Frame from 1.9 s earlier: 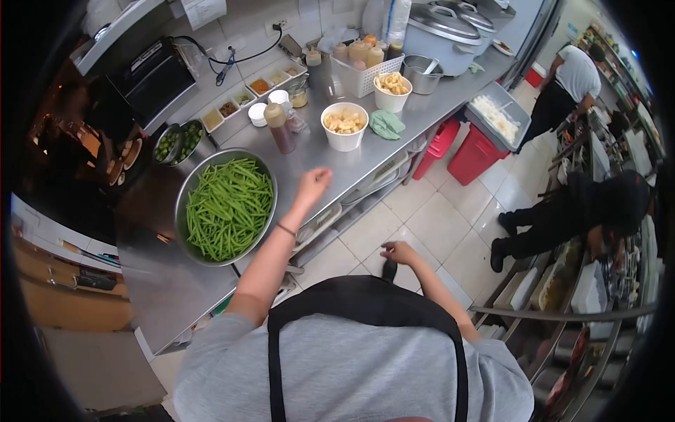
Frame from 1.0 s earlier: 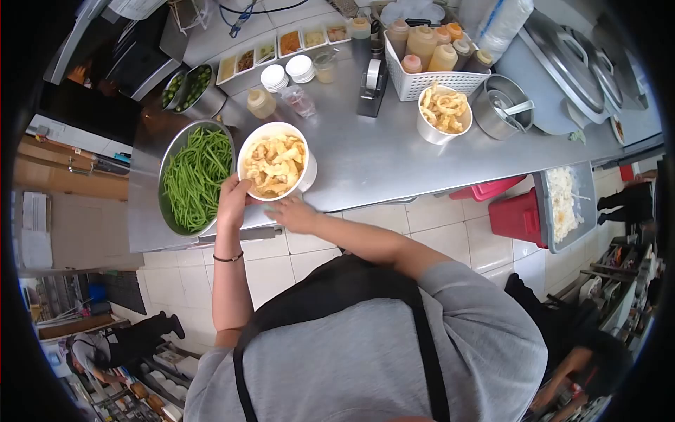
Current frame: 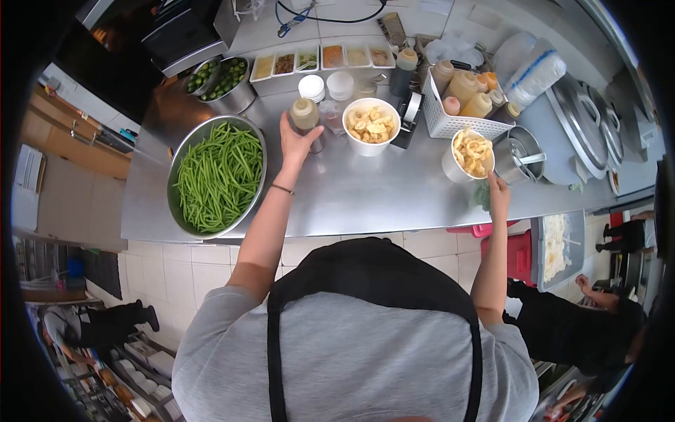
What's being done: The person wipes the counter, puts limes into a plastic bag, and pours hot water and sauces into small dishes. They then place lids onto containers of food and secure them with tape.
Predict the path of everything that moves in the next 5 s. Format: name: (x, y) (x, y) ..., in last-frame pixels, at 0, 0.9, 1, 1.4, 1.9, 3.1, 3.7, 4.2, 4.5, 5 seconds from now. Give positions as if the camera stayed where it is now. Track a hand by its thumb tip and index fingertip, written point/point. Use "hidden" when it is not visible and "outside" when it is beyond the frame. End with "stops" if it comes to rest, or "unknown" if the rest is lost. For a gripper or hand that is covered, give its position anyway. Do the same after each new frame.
white paper tub heaped with fried food: (469, 156) (458, 165) (449, 167) (402, 164) (377, 139) (369, 122) stops
green cloth: (483, 196) (475, 199) (469, 201) (425, 193) (393, 176) (383, 170) (457, 171) stops
squeeze bottle of dark red sauce: (307, 121) (274, 102) (274, 102) (274, 102) (274, 102) (396, 70) stops
small knotted bag of pink food: (332, 118) (330, 109) (334, 112) (313, 144) (303, 151) stops
left hand: (318, 124)/(290, 113) (334, 114)/(324, 100) (337, 114)/(331, 95) (316, 145)/(308, 127) (291, 139)/(280, 124) (395, 48)/(378, 35) (403, 67)/(391, 48) (390, 90)/(384, 77) (393, 121)/(389, 112) (398, 124)/(396, 115)
right hand: (490, 173)/(489, 185) (480, 179)/(481, 183) (472, 180)/(473, 185) (427, 170)/(430, 174) (398, 152)/(399, 157) (391, 179)/(375, 168) (553, 96)/(551, 93) (573, 47)/(574, 49) (571, 44)/(571, 47) (566, 53)/(565, 51)

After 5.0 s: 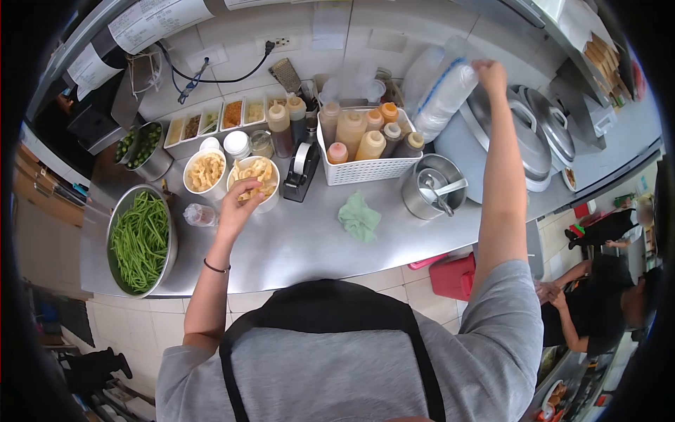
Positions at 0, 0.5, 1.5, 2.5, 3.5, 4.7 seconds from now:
clear plastic bag for limes: (464, 58) (465, 44) (159, 194) (102, 204) (116, 184) (112, 180)
left hand: (260, 191)/(259, 182) (270, 193)/(269, 179) (181, 223)/(171, 224) (91, 217)/(92, 204) (107, 189)/(107, 180) (109, 181)/(107, 170)
right hand: (478, 58)/(478, 56) (485, 28)/(480, 23) (190, 171)/(184, 165) (108, 193)/(101, 189) (123, 143)/(119, 137) (120, 158)/(119, 154)

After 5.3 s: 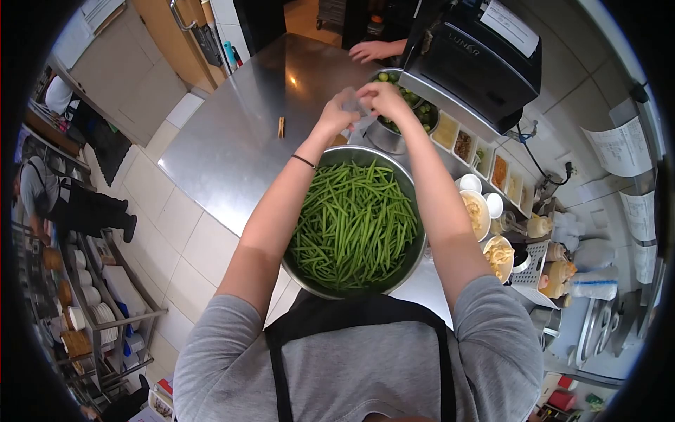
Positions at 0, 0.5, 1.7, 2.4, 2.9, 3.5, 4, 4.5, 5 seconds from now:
clear plastic bag for limes: (354, 112) (349, 116) (346, 119) (351, 119) (349, 117) (313, 107) (338, 148) (527, 261) (550, 280)
left hand: (356, 114)/(350, 89) (350, 119)/(345, 96) (344, 122)/(340, 97) (348, 121)/(345, 96) (347, 119)/(344, 94) (303, 83)/(305, 62) (324, 84)/(334, 74) (508, 272)/(502, 270) (536, 293)/(525, 296)
right hand: (365, 97)/(363, 90) (375, 88)/(376, 76) (379, 81)/(378, 70) (376, 85)/(381, 70) (379, 81)/(379, 70) (327, 122)/(334, 108) (355, 118)/(364, 110) (592, 233)/(585, 220) (613, 316)/(618, 300)

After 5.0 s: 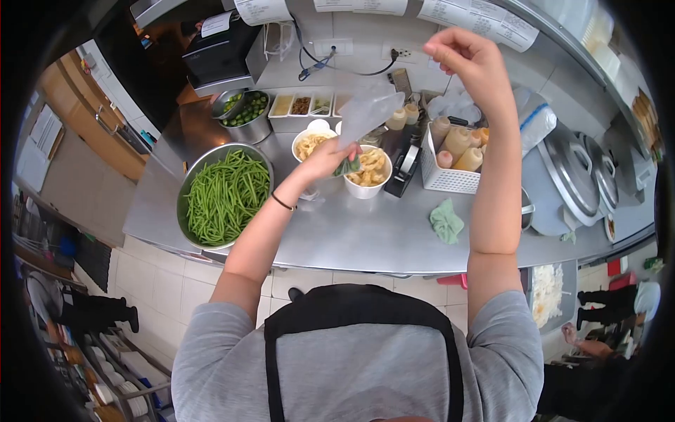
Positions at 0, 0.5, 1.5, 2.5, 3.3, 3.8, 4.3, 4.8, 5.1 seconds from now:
clear plastic bag for limes: (361, 124) (379, 168) (362, 222) (353, 214) (341, 217) (342, 218) (339, 230) (334, 231) (345, 237)
left hand: (355, 144)/(351, 156) (372, 180)/(372, 188) (346, 221)/(349, 216) (351, 219)/(351, 212) (340, 207)/(341, 190) (330, 204)/(331, 200) (316, 246)/(319, 243) (318, 243)/(320, 240) (323, 246)/(325, 243)
right hand: (414, 62)/(413, 50) (396, 135)/(393, 118) (387, 231)/(390, 231) (369, 215)/(373, 204) (350, 210)/(353, 189) (356, 206)/(359, 199) (362, 240)/(361, 217) (349, 233)/(345, 226) (339, 243)/(339, 241)

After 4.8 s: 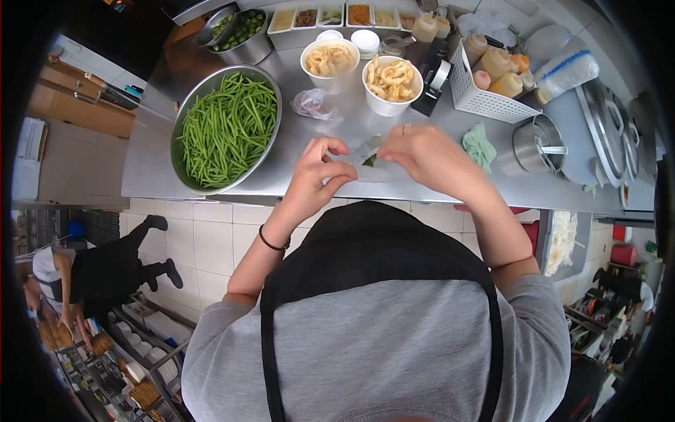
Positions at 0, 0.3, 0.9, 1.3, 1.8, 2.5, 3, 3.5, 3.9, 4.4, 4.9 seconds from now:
clear plastic bag for limes: (369, 158) (378, 163) (348, 163) (351, 160) (351, 138) (417, 127) (386, 149) (388, 131) (392, 132) (368, 112) (401, 157)
left hand: (348, 174)/(352, 170) (355, 177)/(358, 173) (319, 177)/(318, 173) (327, 178)/(326, 175) (355, 153)/(353, 121) (372, 144)/(374, 132) (361, 153)/(370, 145) (383, 119)/(375, 119) (388, 134)/(382, 124) (360, 96)/(358, 89) (387, 116)/(399, 118)
right hand: (391, 162)/(384, 152) (368, 170)/(367, 168) (331, 76)/(323, 72) (271, 19)/(269, 19) (366, 153)/(363, 144) (368, 153)/(362, 135) (425, 145)/(430, 143) (391, 135)/(390, 131) (402, 114)/(396, 112) (377, 128)/(373, 116) (407, 113)/(408, 109)

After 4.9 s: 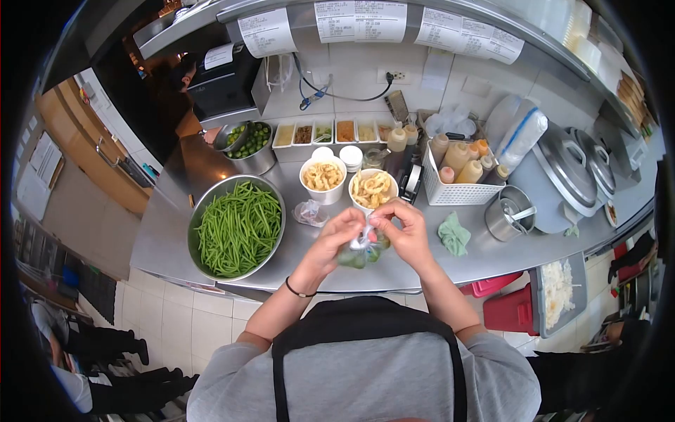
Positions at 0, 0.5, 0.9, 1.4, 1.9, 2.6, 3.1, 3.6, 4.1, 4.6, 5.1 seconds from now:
small knotted bag of pink food: (309, 213) (309, 213) (309, 213) (309, 213) (309, 213) (309, 213) (309, 213) (309, 213) (309, 213) (314, 214) (320, 199)
clear plastic bag for limes: (363, 246) (372, 244) (344, 227) (332, 232) (332, 232) (332, 232) (332, 232) (332, 232) (332, 232) (332, 232) hidden
paper order slip: (382, 22) (382, 22) (382, 22) (370, 61) (337, 189) (337, 191) (347, 194) (350, 211) (349, 238) (340, 236) (329, 218)
left hand: (360, 222)/(368, 222) (375, 244)/(376, 252) (341, 211)/(341, 209) (329, 184)/(329, 173) (331, 169)/(339, 160) (339, 169)/(352, 156) (346, 171)/(357, 160) (346, 199)/(348, 190) (344, 222)/(355, 221) (313, 201)/(311, 191) (323, 200)/(324, 186)
right hand: (373, 218)/(374, 215) (394, 195)/(395, 191) (375, 163)/(376, 155) (385, 79)/(388, 73) (409, 202)/(416, 199) (411, 194)/(414, 189) (423, 194)/(417, 196) (406, 210)/(402, 212) (355, 212)/(352, 208) (343, 226)/(344, 221) (334, 205)/(334, 203)

